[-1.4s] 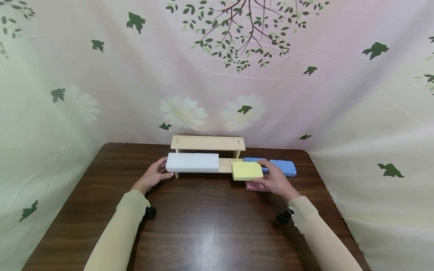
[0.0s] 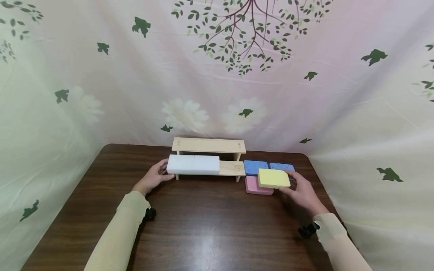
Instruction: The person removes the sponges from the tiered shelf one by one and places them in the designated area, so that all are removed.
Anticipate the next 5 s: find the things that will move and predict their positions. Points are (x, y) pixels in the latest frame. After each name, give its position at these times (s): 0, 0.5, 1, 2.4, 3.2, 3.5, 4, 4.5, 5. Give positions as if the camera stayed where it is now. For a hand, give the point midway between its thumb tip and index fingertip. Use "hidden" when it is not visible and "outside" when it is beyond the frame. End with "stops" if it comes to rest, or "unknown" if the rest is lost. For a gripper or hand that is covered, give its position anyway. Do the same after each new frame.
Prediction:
yellow sponge: (274, 178) (281, 180) (290, 183) (289, 187) stops
right hand: (287, 180) (295, 183) (303, 186) (302, 190) (301, 190) (301, 188) (290, 177) (266, 173) (246, 172)

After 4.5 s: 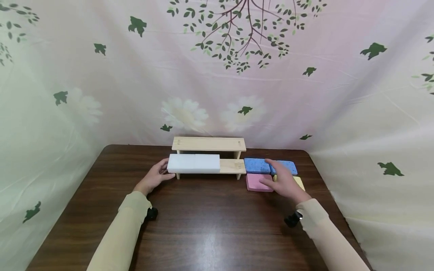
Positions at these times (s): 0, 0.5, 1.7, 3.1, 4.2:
white sponge: (207, 163) (207, 163) (207, 163) (210, 164) (222, 173)
right hand: (266, 171) (246, 170) (221, 163) (222, 164) (233, 175)

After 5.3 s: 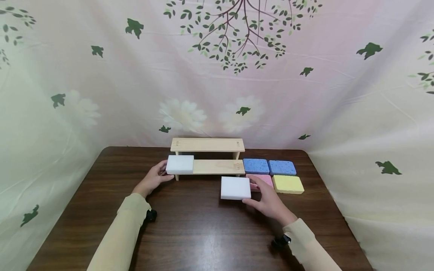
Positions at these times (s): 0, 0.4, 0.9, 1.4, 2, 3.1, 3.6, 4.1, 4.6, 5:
white sponge: (236, 188) (242, 194) (252, 200) (260, 202) (263, 203) stops
right hand: (248, 190) (254, 196) (265, 202) (272, 204) (276, 204) (279, 204) (272, 195) (254, 184) (232, 177) (219, 174)

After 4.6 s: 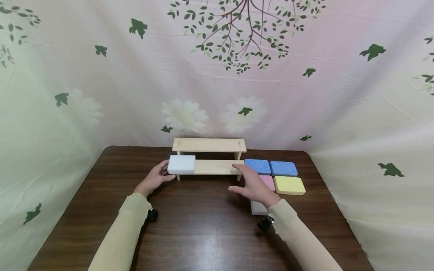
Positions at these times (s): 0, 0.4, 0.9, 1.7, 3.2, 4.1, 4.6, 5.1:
white sponge: (182, 164) (182, 164) (182, 164) (182, 164) (181, 164) (184, 165) (187, 165) (191, 167)
right hand: (234, 178) (220, 174) (210, 170) (196, 165) (193, 164) (197, 165) (199, 166) (203, 167)

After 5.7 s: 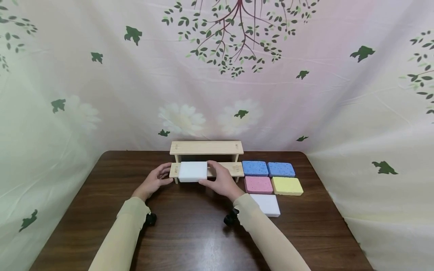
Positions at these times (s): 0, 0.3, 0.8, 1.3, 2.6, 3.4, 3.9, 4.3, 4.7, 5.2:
white sponge: (193, 172) (196, 173) (203, 175) (211, 174) (241, 181) (260, 184) (274, 188) (285, 192) (294, 196) (297, 204)
right hand: (206, 172) (208, 174) (215, 176) (223, 176) (254, 182) (273, 186) (288, 190) (299, 194) (308, 198) (311, 205)

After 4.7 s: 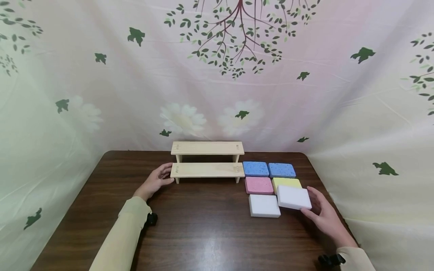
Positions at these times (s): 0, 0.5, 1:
white sponge: (294, 197) (298, 205) (297, 207)
right hand: (309, 199) (312, 206) (310, 209)

